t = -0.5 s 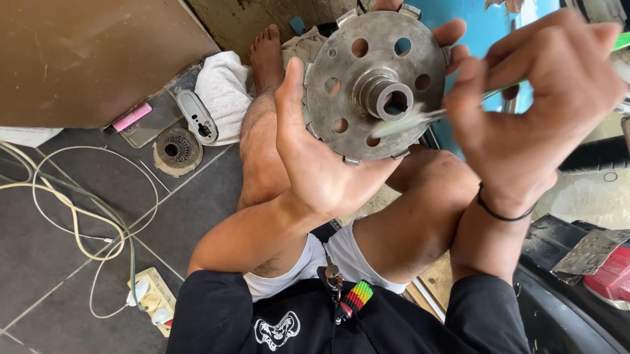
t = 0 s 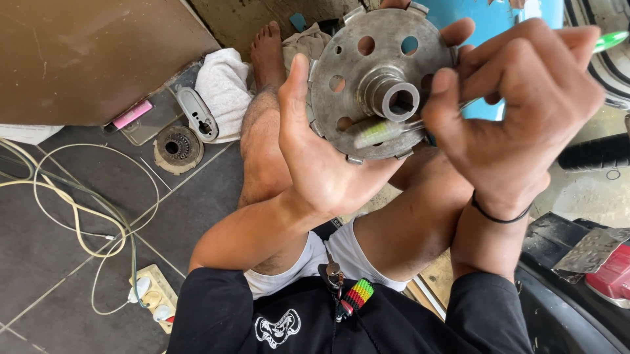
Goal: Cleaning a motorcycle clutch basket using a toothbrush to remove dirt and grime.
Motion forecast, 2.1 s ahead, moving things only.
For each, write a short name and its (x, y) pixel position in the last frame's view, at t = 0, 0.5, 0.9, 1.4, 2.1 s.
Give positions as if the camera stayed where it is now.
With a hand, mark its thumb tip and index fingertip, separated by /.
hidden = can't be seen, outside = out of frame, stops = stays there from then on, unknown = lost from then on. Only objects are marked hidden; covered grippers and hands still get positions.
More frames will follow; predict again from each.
silver metal clutch basket: (382, 84) (377, 84) (372, 84) (367, 86) (339, 88)
green toothbrush: (476, 99) (503, 86) (510, 80) (498, 85) (401, 110)
left hand: (297, 58)/(388, 27) (295, 57)/(394, 14) (290, 60)/(396, 12) (288, 65)/(389, 10) (255, 102)/(315, 50)
right hand: (455, 66)/(477, 104) (481, 41)/(504, 90) (485, 40)/(509, 86) (477, 46)/(498, 90) (371, 138)/(385, 68)

